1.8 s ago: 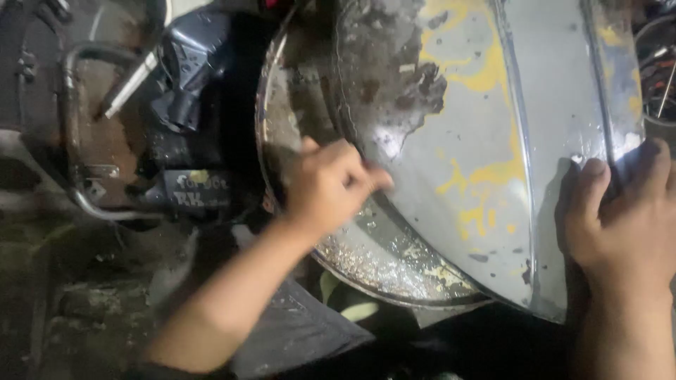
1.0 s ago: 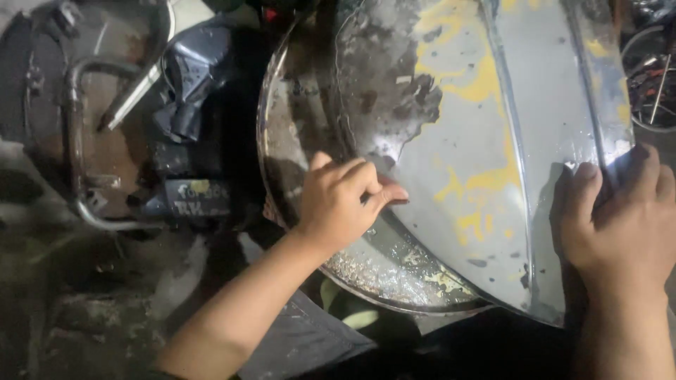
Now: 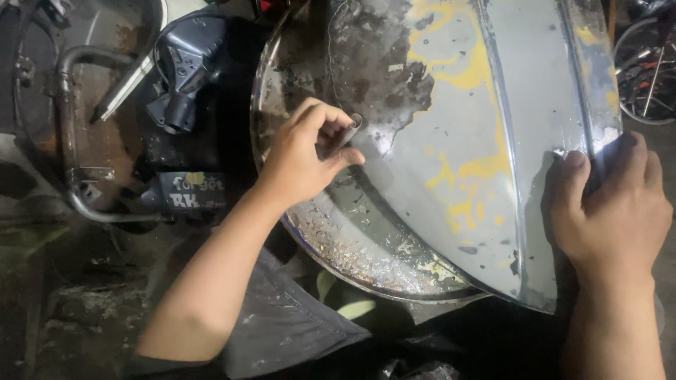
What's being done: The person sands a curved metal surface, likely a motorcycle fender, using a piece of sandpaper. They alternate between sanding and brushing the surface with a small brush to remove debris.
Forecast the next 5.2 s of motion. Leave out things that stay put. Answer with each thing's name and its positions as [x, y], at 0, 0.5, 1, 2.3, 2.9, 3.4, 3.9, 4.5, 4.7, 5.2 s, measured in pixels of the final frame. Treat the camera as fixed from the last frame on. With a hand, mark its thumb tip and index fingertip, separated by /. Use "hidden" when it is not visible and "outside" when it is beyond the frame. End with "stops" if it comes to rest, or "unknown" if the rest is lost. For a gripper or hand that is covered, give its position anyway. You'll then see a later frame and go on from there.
folded reddish sandpaper: [342, 137] [349, 138] [353, 128] [345, 108] [331, 93] [332, 90] [333, 87] stops
orange-handled paintbrush: hidden hidden hidden hidden hidden [457, 179] [443, 182] [443, 172] [460, 148] [456, 171]
left hand: [371, 162]/[346, 127] [348, 134]/[356, 117] [348, 139]/[354, 112] [341, 125]/[342, 99] [330, 112]/[326, 82] [330, 108]/[326, 81] stops
right hand: [583, 156]/[619, 140] [565, 155]/[623, 136] [624, 158]/[609, 173] [588, 166]/[602, 145] unknown

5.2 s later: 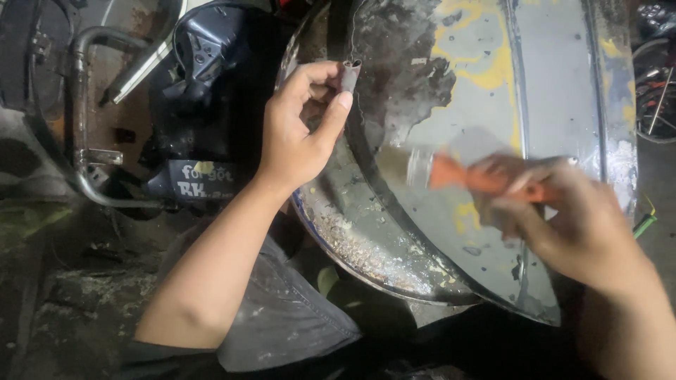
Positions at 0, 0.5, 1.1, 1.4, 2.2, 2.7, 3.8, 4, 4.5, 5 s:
grey and yellow curved metal fender: [497, 129] [497, 129] [497, 129] [497, 129] [497, 129] [497, 129] [497, 129] [497, 129] [484, 137] [484, 136]
folded reddish sandpaper: [350, 80] [353, 82] [352, 84] [351, 85] [374, 120] [388, 143] [383, 141] [365, 129] [358, 118] [357, 109]
orange-handled paintbrush: [467, 177] [493, 184] [463, 179] [448, 198] hidden hidden hidden hidden hidden hidden
left hand: [347, 102]/[342, 73] [348, 104]/[343, 74] [348, 106]/[345, 77] [349, 107]/[344, 78] [378, 138]/[387, 138] [395, 178]/[389, 177] [388, 195]/[379, 186] [385, 178]/[368, 175] [377, 160]/[373, 154] [375, 162]/[368, 159]
right hand: [505, 208]/[524, 196] [544, 204]/[561, 185] [507, 206]/[521, 194] [500, 218]/[504, 199] unknown

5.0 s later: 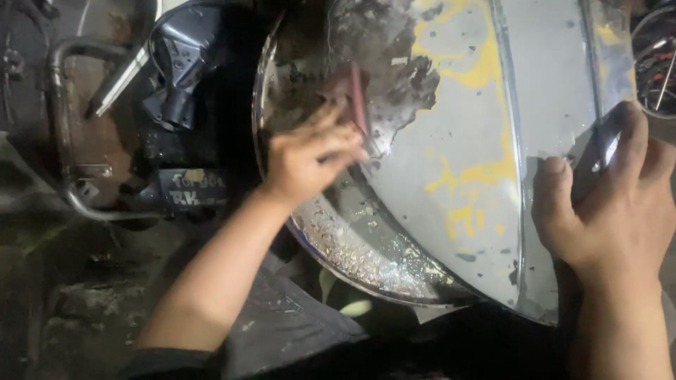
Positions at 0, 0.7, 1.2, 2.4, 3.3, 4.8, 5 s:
grey and yellow curved metal fender: [486, 129] [487, 128] [484, 124] [495, 122] [486, 126] [502, 127] [501, 127]
folded reddish sandpaper: [348, 102] [372, 136] [363, 119] [372, 124] [355, 101] [314, 89] [325, 110]
left hand: [370, 158]/[362, 155] [382, 173]/[377, 179] [369, 162]/[356, 128] [376, 161]/[366, 125] [383, 166]/[370, 112] [325, 93]/[328, 62] [319, 98]/[324, 57]
right hand: [558, 160]/[637, 108] [560, 165]/[638, 112] [559, 167]/[633, 112] [568, 165]/[643, 109] [560, 164]/[631, 111] [578, 166]/[650, 110] [579, 163]/[650, 111]

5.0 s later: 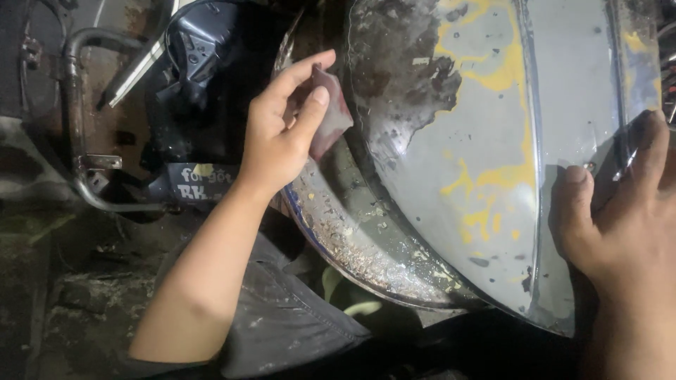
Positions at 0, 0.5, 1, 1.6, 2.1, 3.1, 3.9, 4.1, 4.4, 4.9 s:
folded reddish sandpaper: [331, 113] [335, 107] [368, 150] [368, 151] [371, 154] [376, 153] [443, 196] [415, 118] [491, 228] [481, 165]
left hand: [326, 101]/[331, 61] [347, 115]/[341, 104] [376, 159]/[375, 142] [382, 154]/[369, 139] [374, 162]/[375, 161] [379, 157]/[371, 142] [437, 178]/[443, 177] [414, 119]/[414, 119] [493, 227]/[487, 223] [472, 167]/[476, 163]
right hand: [587, 170]/[659, 118] [581, 169]/[645, 116] [579, 168]/[646, 116] [581, 165]/[645, 114] [576, 166]/[641, 113] [576, 165]/[648, 113] [565, 161]/[649, 106] [566, 163]/[650, 110] [561, 166]/[647, 113] [563, 182]/[637, 123]

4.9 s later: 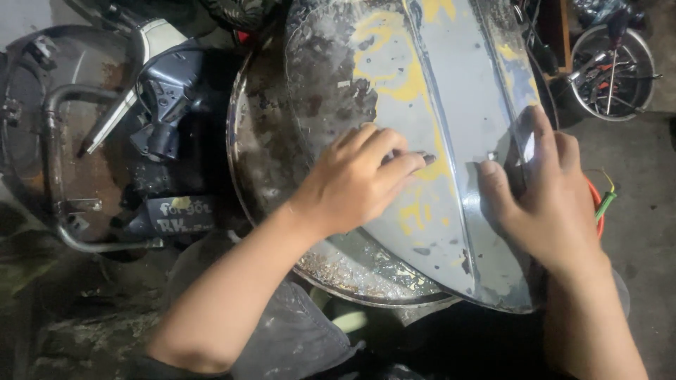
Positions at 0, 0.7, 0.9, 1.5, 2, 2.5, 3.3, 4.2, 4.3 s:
grey and yellow curved metal fender: [423, 135] [431, 136] [436, 135] [439, 141] [451, 137] stops
folded reddish sandpaper: [420, 159] [380, 137] [376, 136] [368, 125] [383, 116] [384, 116] stops
orange-handled paintbrush: hidden hidden hidden [539, 116] [539, 116] [542, 121] [579, 121] [564, 116] [562, 118]
left hand: [414, 162]/[416, 158] [372, 138]/[372, 133] [368, 141]/[364, 130] [371, 144]/[371, 133] [377, 149]/[384, 139] [380, 150]/[387, 141] [385, 152]/[393, 141] stops
right hand: [491, 166]/[541, 111] [539, 166]/[530, 143] [543, 163]/[530, 141] [537, 184]/[523, 168] [543, 180]/[548, 138] [546, 157]/[540, 133] [578, 127]/[592, 119] [577, 111]/[585, 110] [567, 113]/[575, 110]

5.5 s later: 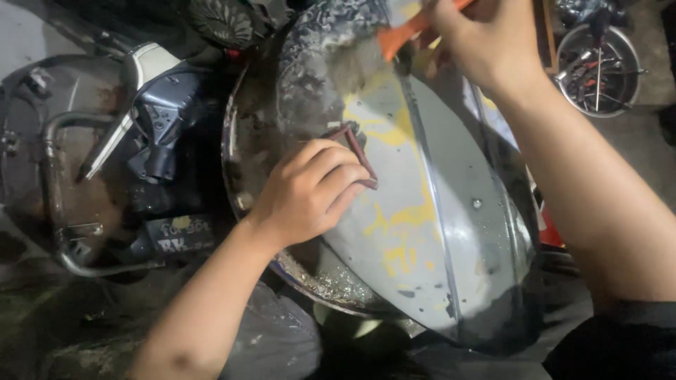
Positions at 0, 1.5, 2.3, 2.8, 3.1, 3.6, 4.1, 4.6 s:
grey and yellow curved metal fender: [410, 169] [380, 162] [371, 158] stops
folded reddish sandpaper: [354, 152] [357, 161] [361, 169] [384, 189] stops
orange-handled paintbrush: [396, 39] [310, 45] [375, 72] [353, 43] [406, 30] [382, 24] [358, 18] [329, 63]
left hand: [360, 184]/[365, 176] [366, 199]/[373, 184] [375, 202]/[378, 195] [397, 228]/[399, 221] stops
right hand: [431, 7]/[432, 13] [321, 35]/[329, 52] [388, 30]/[396, 51] [369, 19]/[369, 21] outside outside outside [342, 22]/[345, 33]

